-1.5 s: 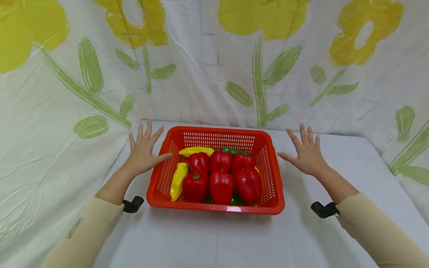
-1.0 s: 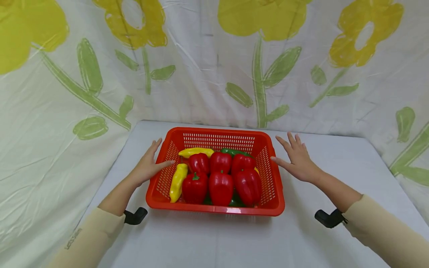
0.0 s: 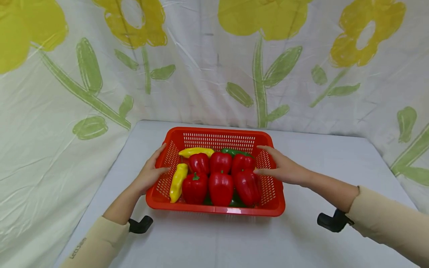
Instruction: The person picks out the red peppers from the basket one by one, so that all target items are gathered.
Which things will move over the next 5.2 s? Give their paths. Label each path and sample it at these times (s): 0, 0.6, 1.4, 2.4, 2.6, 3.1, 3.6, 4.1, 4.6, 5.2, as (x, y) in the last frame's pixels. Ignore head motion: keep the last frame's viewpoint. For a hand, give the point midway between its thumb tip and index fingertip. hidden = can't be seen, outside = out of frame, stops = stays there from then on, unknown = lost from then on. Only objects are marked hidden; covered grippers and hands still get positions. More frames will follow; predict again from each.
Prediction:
red bell pepper: (248, 187) (248, 187) (248, 187) (246, 188) (246, 188) (248, 184) (250, 179) (254, 173) (261, 165) (276, 159)
right hand: (254, 159) (246, 169) (236, 184) (234, 192) (232, 189) (235, 183) (237, 178) (242, 169) (250, 156) (269, 147)

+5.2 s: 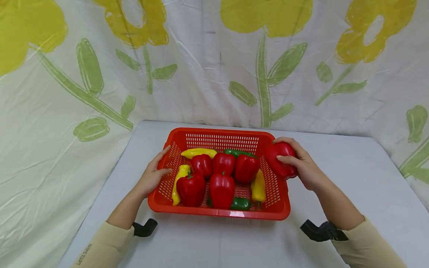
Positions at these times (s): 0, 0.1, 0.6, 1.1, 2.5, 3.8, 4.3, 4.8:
red bell pepper: (281, 160) (285, 159) (297, 158) (300, 156) (293, 156) (290, 159) stops
right hand: (273, 149) (278, 147) (293, 145) (296, 146) (291, 145) (287, 150) (288, 148) (295, 144)

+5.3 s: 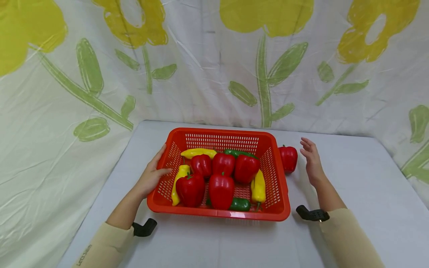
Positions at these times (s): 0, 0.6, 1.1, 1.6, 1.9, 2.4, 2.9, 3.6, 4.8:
right hand: (298, 141) (296, 142) (283, 145) (270, 150) (262, 154) (245, 166) (234, 171) (220, 185) (205, 186)

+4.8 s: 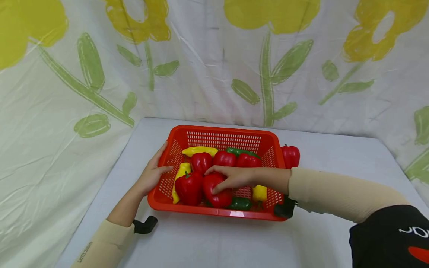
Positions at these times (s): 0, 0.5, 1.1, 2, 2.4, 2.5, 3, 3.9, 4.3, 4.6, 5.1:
red bell pepper: (218, 190) (219, 190) (222, 189) (224, 185) (229, 179) (231, 177) (239, 169) (251, 163) (258, 160) (264, 160) (273, 158)
right hand: (206, 185) (202, 189) (204, 188) (207, 183) (214, 175) (216, 171) (224, 160) (241, 150) (249, 151) (257, 151) (269, 149)

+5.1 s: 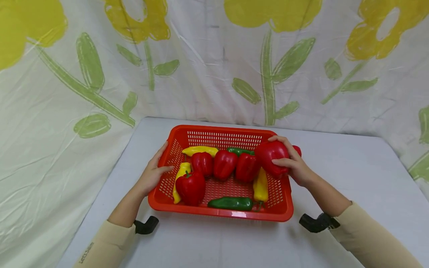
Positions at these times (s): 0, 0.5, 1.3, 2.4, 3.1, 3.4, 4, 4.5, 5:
red bell pepper: (273, 159) (289, 151) (313, 145) (325, 149) (324, 154) (322, 156) (316, 159) (316, 160) (313, 162)
right hand: (269, 149) (286, 143) (311, 135) (325, 138) (323, 143) (321, 144) (317, 149) (320, 151) (323, 149)

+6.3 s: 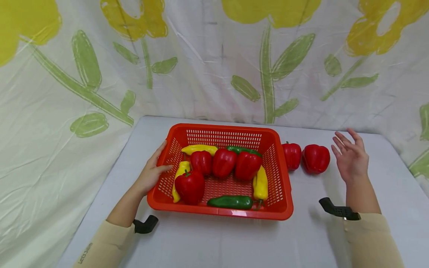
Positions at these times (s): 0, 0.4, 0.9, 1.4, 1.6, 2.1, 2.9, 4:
right hand: (345, 134) (330, 128) (314, 126) (301, 128) (300, 128) (285, 127) (248, 132) (192, 159)

